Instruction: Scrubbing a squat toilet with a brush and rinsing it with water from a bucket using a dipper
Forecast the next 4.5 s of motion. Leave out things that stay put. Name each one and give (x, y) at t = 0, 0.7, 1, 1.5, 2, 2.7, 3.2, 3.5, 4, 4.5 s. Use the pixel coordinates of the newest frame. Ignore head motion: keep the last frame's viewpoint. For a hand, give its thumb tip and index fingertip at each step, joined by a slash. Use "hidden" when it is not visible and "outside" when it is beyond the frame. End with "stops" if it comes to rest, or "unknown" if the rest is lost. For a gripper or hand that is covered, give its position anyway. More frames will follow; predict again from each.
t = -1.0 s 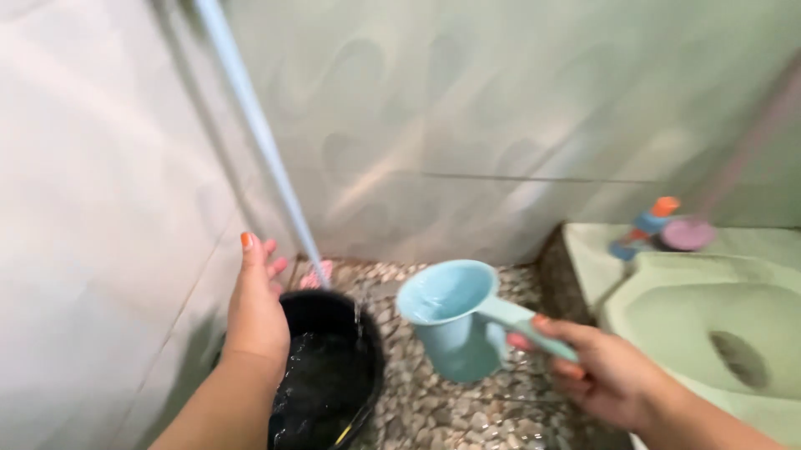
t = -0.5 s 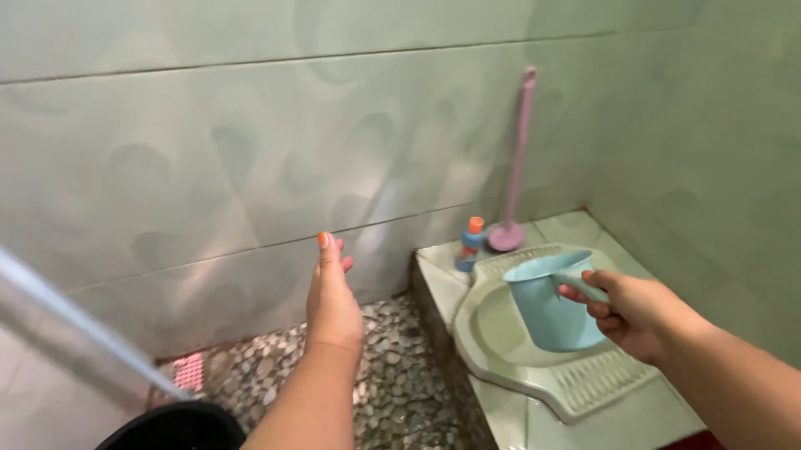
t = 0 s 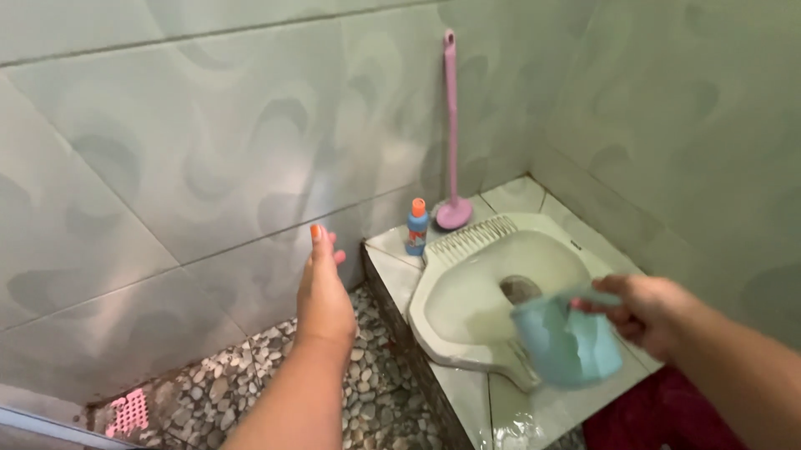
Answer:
light blue plastic water dipper: (567, 339) (612, 346) (631, 282) (613, 313) (559, 362) outside outside outside hidden hidden
left hand: (312, 232)/(334, 235) (348, 226)/(365, 233) (357, 230)/(372, 237) (351, 233)/(370, 240) (249, 283)/(290, 276) outside outside unknown
right hand: (596, 286)/(608, 288) (646, 290)/(643, 295) (673, 252)/(662, 252) (634, 276)/(634, 286) (578, 319)/(575, 342) (212, 412)/(227, 434) (28, 287)/(129, 305) outside/(179, 165) unknown

